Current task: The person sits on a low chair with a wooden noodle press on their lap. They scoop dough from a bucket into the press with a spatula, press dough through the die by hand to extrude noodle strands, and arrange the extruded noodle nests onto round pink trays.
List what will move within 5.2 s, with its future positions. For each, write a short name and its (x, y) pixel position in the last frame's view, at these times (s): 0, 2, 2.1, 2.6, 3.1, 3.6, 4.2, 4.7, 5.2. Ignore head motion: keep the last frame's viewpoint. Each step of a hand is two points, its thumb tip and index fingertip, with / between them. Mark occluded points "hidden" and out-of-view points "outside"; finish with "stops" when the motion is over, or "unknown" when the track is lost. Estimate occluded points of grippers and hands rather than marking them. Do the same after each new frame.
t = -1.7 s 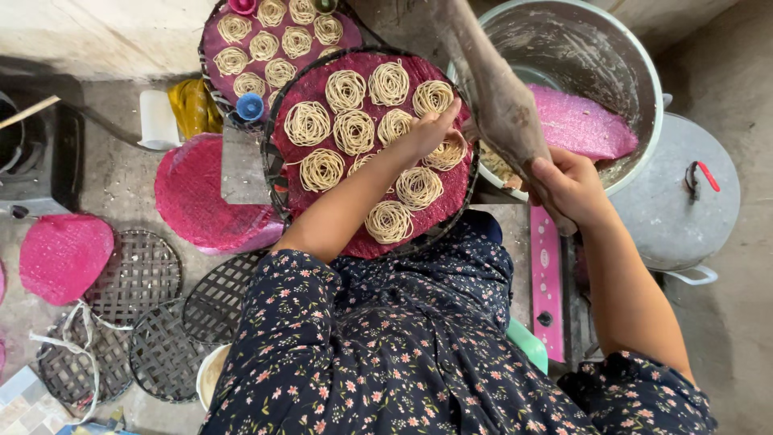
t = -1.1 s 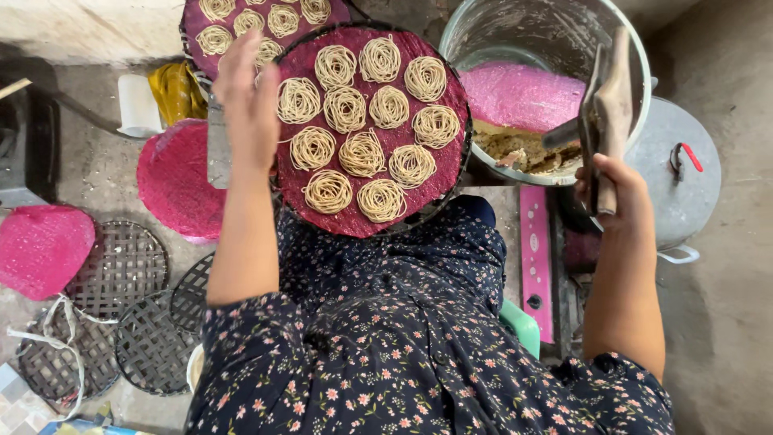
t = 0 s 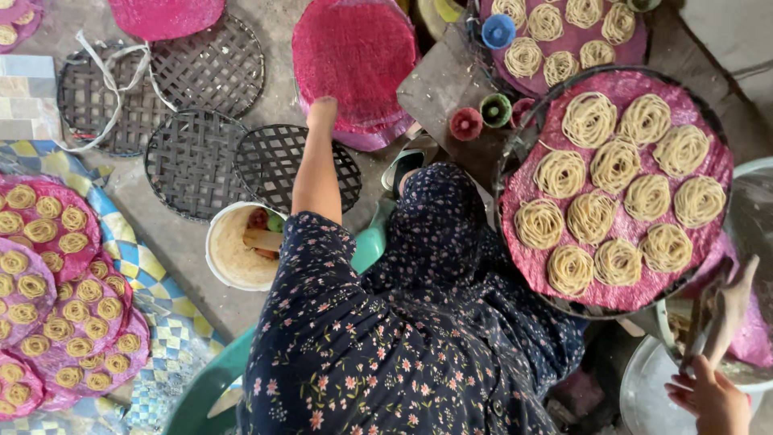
wooden noodle press half with metal barrel: (698, 324) (715, 300) (720, 295) outside outside (720, 236) (693, 281) (708, 283) outside
wooden noodle press half with white plunger: (727, 314) (741, 302) (750, 302) outside outside outside (772, 375) outside outside
round red mesh liner sheet: (354, 60) hidden hidden (585, 128) (583, 141) (622, 173) stops
left hand: (340, 96)/(338, 90) outside (534, 18)/(579, 3) (651, 206)/(654, 199) (628, 250)/(664, 216) (715, 249)/(710, 207) (658, 288)/(660, 264) (683, 260)/(692, 253) outside
right hand: (694, 346)/(680, 355) (752, 346)/(738, 333) (767, 351)/(755, 342) outside outside/(760, 431) (698, 402)/(679, 345) (748, 344)/outside outside outside

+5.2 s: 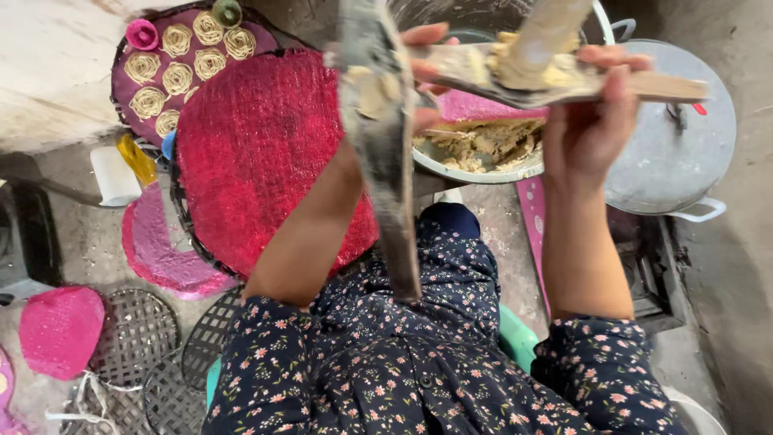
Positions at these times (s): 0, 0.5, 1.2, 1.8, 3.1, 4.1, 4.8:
wooden noodle press half with metal barrel: (377, 109) (300, 88) (322, 104) (325, 105) (358, 109) (474, 119) (456, 86)
wooden noodle press half with white plunger: (534, 70) (464, 71) (469, 98) (469, 100) (472, 110) (451, 157) (448, 139)
wooden-handled spatula: hidden (518, 144) (636, 134) (574, 123) (603, 134) (634, 64) (675, 12)
left hand: (430, 122)/(424, 79) (373, 87)/(357, 39) (397, 104)/(381, 62) (394, 107)/(380, 68) (418, 118)/(409, 74) (457, 133)/(461, 110) (449, 104)/(440, 89)
right hand: (617, 75)/(628, 60) (474, 162)/(490, 169) (618, 135)/(605, 138) (553, 132)/(566, 140) (589, 143)/(596, 149) (687, 45)/(662, 33) (641, 56)/(647, 37)

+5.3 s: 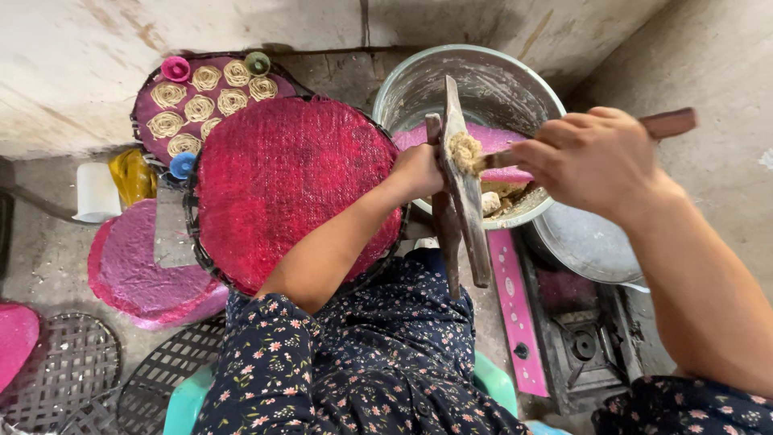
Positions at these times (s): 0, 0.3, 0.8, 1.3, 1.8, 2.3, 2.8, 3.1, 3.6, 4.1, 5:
wooden noodle press half with metal barrel: (463, 163) (463, 161) (456, 151) (438, 139) (435, 144) (408, 130) (348, 107) (345, 101) (419, 145) (389, 105) (357, 103)
wooden noodle press half with white plunger: (444, 205) (446, 202) (442, 200) (444, 195) (465, 211) (445, 198) (437, 188) (440, 171) (469, 126) (450, 118) (440, 178)
wooden-handled spatula: (574, 143) (610, 130) (582, 129) (520, 188) (511, 195) (550, 187) (515, 194) (521, 208) (508, 194) (504, 185) (525, 161)
left hand: (443, 174)/(442, 162) (442, 173)/(439, 163) (440, 162)/(437, 153) (439, 152)/(431, 141) (440, 146)/(437, 147) (426, 132)/(433, 122) (385, 133)/(396, 110) (386, 119)/(393, 100) (437, 131)/(434, 109) (398, 88)/(405, 74) (391, 128)/(391, 103)
right hand: (518, 152)/(513, 144) (602, 133)/(620, 125) (542, 140)/(543, 133) (521, 196)/(534, 188) (519, 203)/(527, 196) (557, 201)/(563, 192) (512, 201)/(520, 196) (526, 220)/(535, 216) (511, 204)/(518, 205) (516, 199)/(521, 198) (528, 182)/(538, 183)

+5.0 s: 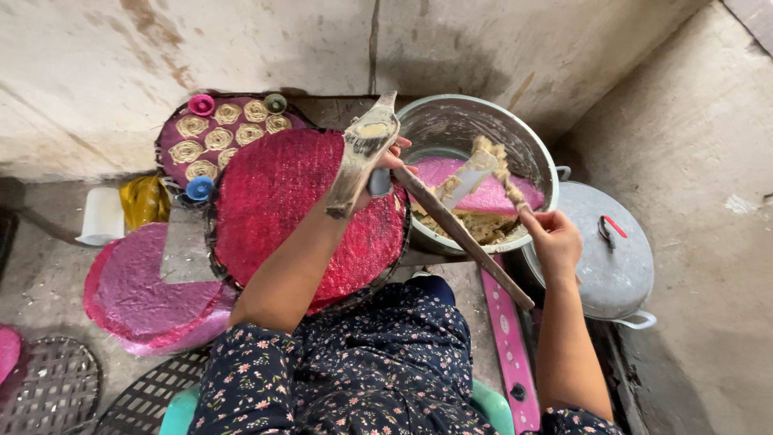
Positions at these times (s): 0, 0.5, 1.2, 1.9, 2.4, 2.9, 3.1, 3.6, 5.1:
wooden noodle press half with metal barrel: (368, 139) (278, 199) (329, 228) (340, 280) (355, 248) (345, 240) (355, 253) (354, 264) (314, 229)
wooden noodle press half with white plunger: (441, 208) (383, 269) (380, 201) (433, 233) (394, 222) (392, 226) (408, 247) (401, 255) (347, 206)
wooden-handled spatula: (517, 199) (508, 217) stops
left hand: (397, 162)/(398, 140) (323, 243)/(332, 209) (352, 255)/(351, 207) (307, 214)/(325, 118) (264, 136)/(302, 136) (233, 143)/(282, 181) (243, 157)/(286, 161) (223, 165)/(271, 171) unknown
right hand: (521, 218)/(530, 220) (448, 257)/(375, 263) (391, 280)/(395, 217) (488, 316)/(400, 303) (455, 275)/(411, 264) (459, 290)/(436, 261) (470, 309)/(444, 277) (478, 324)/(457, 296) (391, 248)/(375, 249)

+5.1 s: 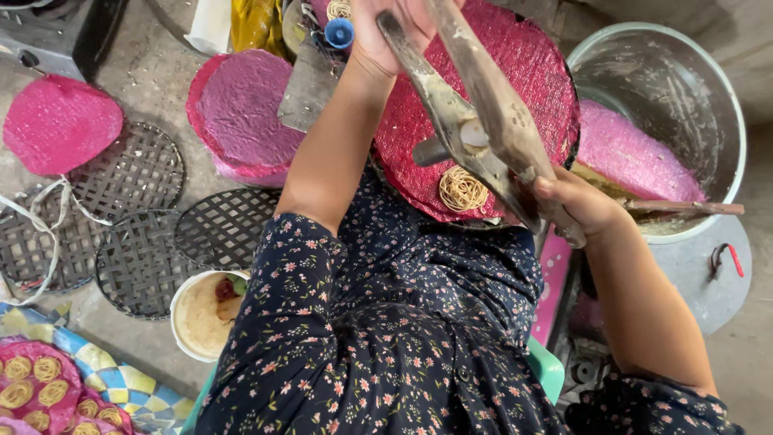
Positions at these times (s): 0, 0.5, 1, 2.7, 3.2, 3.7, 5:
wooden noodle press half with metal barrel: (459, 130) (435, 117) (427, 142) (481, 123) (477, 115) (471, 125) (497, 90)
wooden noodle press half with white plunger: (507, 121) (483, 117) (457, 129) (507, 108) (513, 109) (497, 111) (531, 84)
right hand: (542, 187)/(504, 177) (530, 199)/(519, 189) (507, 210)/(503, 182) (537, 160)/(522, 183) (549, 179)/(546, 180) (531, 180)/(539, 143) (541, 156)/(528, 143)

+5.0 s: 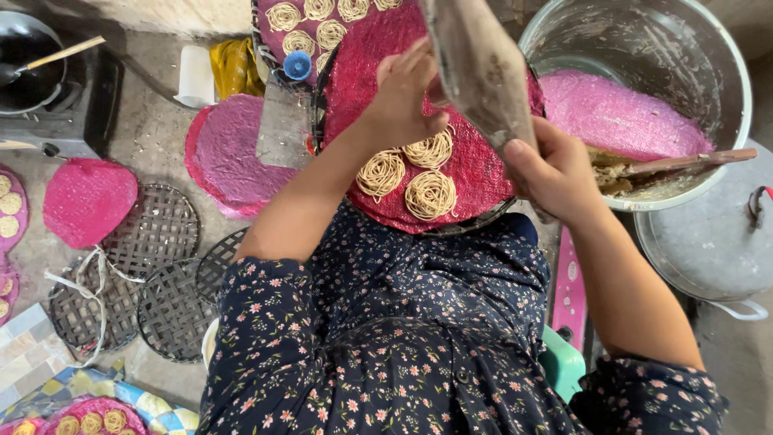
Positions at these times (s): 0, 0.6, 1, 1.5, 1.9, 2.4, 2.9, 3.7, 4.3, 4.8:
wooden noodle press half with metal barrel: (457, 85) (319, 170) (347, 166) (523, 184) (527, 137) (552, 114) (498, 114) (519, 158) (520, 161) (526, 161)
wooden noodle press half with white plunger: (486, 73) (324, 146) (346, 148) (543, 152) (718, 187) (695, 134) (599, 144) (586, 182) (578, 183) (577, 188)
wooden-handled spatula: (679, 163) (679, 163) (679, 163) (679, 163) (679, 163) (679, 163) (655, 190) (677, 189) (694, 201) (716, 219)
left hand: (451, 104)/(443, 56) (364, 156)/(324, 77) (383, 173)/(368, 122) (516, 189)/(514, 174) (529, 159)/(521, 140) (591, 151)/(621, 90) (541, 152)/(564, 93) (544, 194)/(571, 143) (543, 191)/(569, 140) (540, 189)/(563, 141)
right hand: (511, 145)/(499, 132) (458, 119)/(467, 123) (467, 117)/(476, 124) (529, 169)/(554, 120) outside (742, 176)/(763, 170) (617, 194)/(659, 180) (655, 191)/(659, 203) (671, 209)/(680, 224) (677, 224)/(682, 221)

